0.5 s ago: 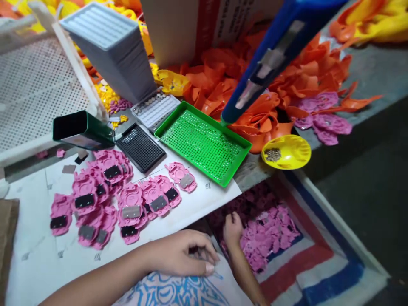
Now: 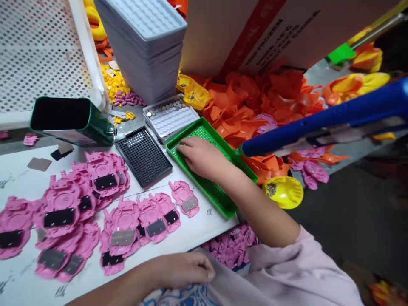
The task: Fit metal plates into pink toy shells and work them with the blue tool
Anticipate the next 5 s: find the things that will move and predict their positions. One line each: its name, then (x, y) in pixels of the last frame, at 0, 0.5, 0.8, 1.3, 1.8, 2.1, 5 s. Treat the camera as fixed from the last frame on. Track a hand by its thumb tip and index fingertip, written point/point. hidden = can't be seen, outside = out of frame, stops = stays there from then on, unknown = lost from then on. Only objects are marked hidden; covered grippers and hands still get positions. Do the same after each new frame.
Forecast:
left hand: (214, 282)/(213, 283) (210, 268)/(214, 276) (210, 269)/(213, 275) (206, 261)/(210, 271) stops
right hand: (186, 154)/(177, 154) (180, 154)/(174, 151) (185, 155)/(181, 156) (206, 178)/(198, 172) (186, 167)/(180, 152) (209, 181)/(199, 170) (211, 175)/(210, 179)

